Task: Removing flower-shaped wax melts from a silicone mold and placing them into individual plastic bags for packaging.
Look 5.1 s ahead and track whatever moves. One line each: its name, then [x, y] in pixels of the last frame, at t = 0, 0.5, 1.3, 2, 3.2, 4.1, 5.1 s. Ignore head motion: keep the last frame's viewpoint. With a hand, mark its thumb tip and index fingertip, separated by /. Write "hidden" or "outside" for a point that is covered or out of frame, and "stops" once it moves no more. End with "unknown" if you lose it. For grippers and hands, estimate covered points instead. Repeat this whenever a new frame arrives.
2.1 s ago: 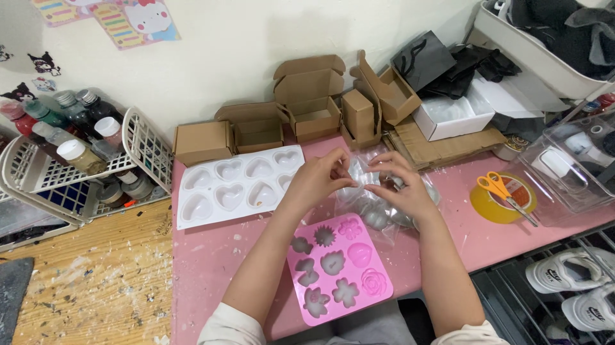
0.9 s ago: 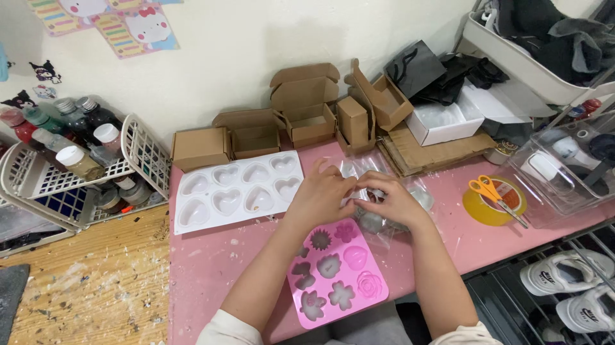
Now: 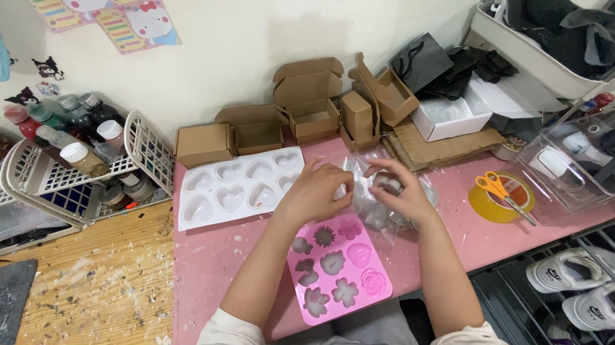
gray round-petaled flower wax melt: [387, 184] [387, 184] [397, 174] [391, 180] [345, 164] [345, 182] [350, 188]
left hand: [349, 196]/[345, 190] [340, 194]/[342, 189] [344, 186]/[342, 182] [342, 178]/[341, 174] [349, 196]/[352, 192] [343, 202]/[346, 198] [336, 170]/[333, 165]
right hand: [371, 192]/[370, 163] [364, 207]/[358, 187] [413, 162]/[384, 150] [409, 155]/[393, 166] [362, 160]/[355, 147] [353, 184]/[349, 174] [370, 193]/[356, 174]

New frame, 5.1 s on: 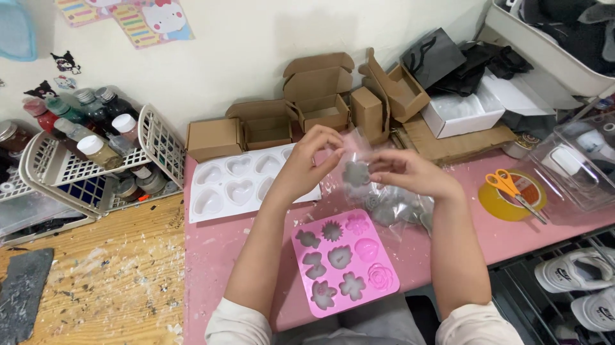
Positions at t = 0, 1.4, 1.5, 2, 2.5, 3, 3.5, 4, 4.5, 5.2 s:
pink silicone flower mold: [344, 262] [344, 262] [344, 262] [344, 262] [342, 248] [343, 246] [344, 247] [339, 243] stops
gray round-petaled flower wax melt: [357, 173] [418, 214] stops
small clear plastic bag: [355, 165] [415, 204] stops
small clear plastic bag: hidden hidden hidden hidden hidden hidden hidden [448, 169] [416, 204] [402, 212]
left hand: [343, 156]/[340, 151] [390, 226]/[386, 193] [386, 210]/[368, 172] [376, 195]/[358, 166] [322, 231]/[302, 202] [313, 226]/[307, 208] [311, 225]/[310, 210] [309, 210]/[316, 200] [312, 207]/[311, 200] [315, 203]/[310, 198]
right hand: [377, 180]/[363, 162] [429, 221]/[438, 203] [432, 221]/[440, 203] [454, 200]/[465, 183] [433, 105]/[454, 101] [432, 105]/[450, 98] [447, 95]/[444, 97] [445, 189]/[476, 165] [418, 223]/[424, 217] [418, 224]/[423, 219]

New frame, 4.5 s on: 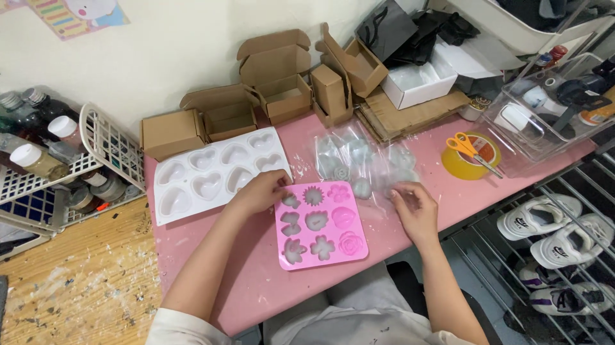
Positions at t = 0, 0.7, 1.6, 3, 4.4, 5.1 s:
small clear plastic bag: [389, 176] [377, 186] [279, 149] [292, 166] stops
gray spiky sunflower wax melt: [313, 196] [313, 196] [313, 196] [297, 193] [302, 204] [317, 175]
left hand: [288, 193]/[286, 187] [290, 189]/[284, 185] [272, 159]/[271, 146] [288, 176]/[285, 180] stops
right hand: [393, 195]/[398, 188] [394, 196]/[397, 190] [315, 190]/[314, 174] [312, 174]/[316, 175] [312, 193]/[303, 179] [325, 171]/[324, 169]

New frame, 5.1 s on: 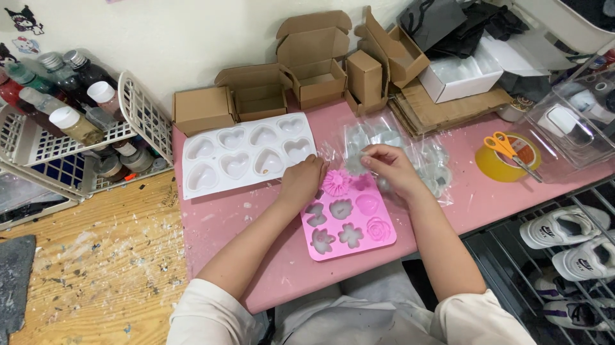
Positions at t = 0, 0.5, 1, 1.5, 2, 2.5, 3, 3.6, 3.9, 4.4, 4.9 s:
small clear plastic bag: [328, 156] [329, 154] [333, 158] [367, 186] [370, 184] [359, 142] [348, 142] [363, 153] [355, 170] [346, 158] [346, 162]
gray spiky sunflower wax melt: [357, 164] [353, 163] [359, 163] [377, 181] [381, 187] [421, 182] [381, 190] [378, 195] stops
left hand: [327, 165]/[318, 169] [332, 188]/[319, 174] [325, 167]/[324, 161] [369, 186]/[364, 174] [360, 174]/[357, 174] [350, 164]/[347, 140] [346, 157]/[350, 153] [352, 166]/[356, 164] [350, 158]/[356, 158] [348, 155]/[343, 164] [344, 152]/[323, 134]
right hand: [365, 161]/[363, 159] [359, 158]/[359, 163] [365, 158]/[362, 158] [386, 180]/[386, 175] [390, 183]/[384, 181] [416, 187]/[403, 181] [388, 183]/[387, 182] [377, 175]/[377, 159] [375, 184]/[372, 173] [369, 187]/[371, 177] [369, 172]/[371, 165]

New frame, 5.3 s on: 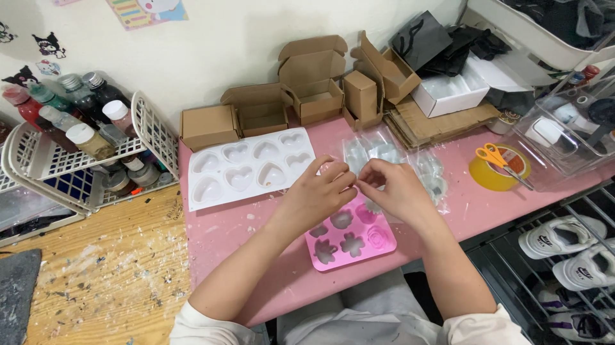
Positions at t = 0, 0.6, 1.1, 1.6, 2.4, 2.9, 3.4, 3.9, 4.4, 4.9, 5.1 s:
small clear plastic bag: [354, 184] [344, 189] [342, 189] [351, 181] [349, 189] [346, 193] stops
gray spiky sunflower wax melt: [373, 206] [373, 206] [373, 206] [374, 201] [360, 168] [347, 177] [345, 183] [342, 181] [340, 184] [345, 182] [347, 182]
left hand: [340, 195]/[347, 191] [344, 213]/[339, 204] [335, 202]/[334, 195] [338, 195]/[337, 190] [342, 202]/[345, 196] [339, 206]/[343, 197] [335, 207]/[342, 202] [332, 204]/[340, 200] [334, 208]/[340, 203] [337, 203]/[339, 197] [336, 204]/[340, 196]
right hand: [359, 184]/[363, 179] [351, 188]/[352, 180] [348, 189]/[341, 188] [381, 204]/[375, 187] [371, 179]/[379, 164] [356, 183]/[363, 175] [355, 191]/[359, 179] [349, 186]/[354, 175] [346, 193]/[345, 181] [351, 188]/[352, 176] [355, 186]/[360, 174]

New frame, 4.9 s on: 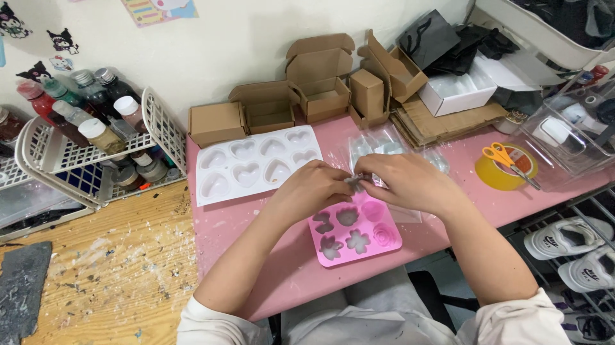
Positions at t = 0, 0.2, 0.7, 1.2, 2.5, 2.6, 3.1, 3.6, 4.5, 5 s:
small clear plastic bag: [355, 190] [355, 191] [355, 190] [348, 191] [434, 196] [434, 196] [432, 192] [414, 198] [406, 187] [406, 187]
gray spiky sunflower wax melt: [356, 180] [357, 180] [355, 182] [345, 194] [436, 202] [436, 201] [433, 199] [415, 208] [407, 198] [407, 198]
left hand: [347, 201]/[348, 195] [345, 202]/[349, 194] [343, 202]/[349, 195] [347, 193]/[348, 186] [418, 241]/[407, 205] [415, 238]/[406, 202] [409, 228]/[400, 196] [411, 231]/[412, 201] [343, 193]/[343, 186] [344, 195]/[343, 188]
right hand: [361, 186]/[362, 174] [365, 184]/[370, 172] [359, 191]/[363, 176] [372, 185]/[370, 154] [449, 197]/[456, 185] [448, 197]/[453, 187] [435, 206]/[452, 190] [424, 208]/[437, 193] [448, 91]/[458, 84] [438, 91]/[466, 80]

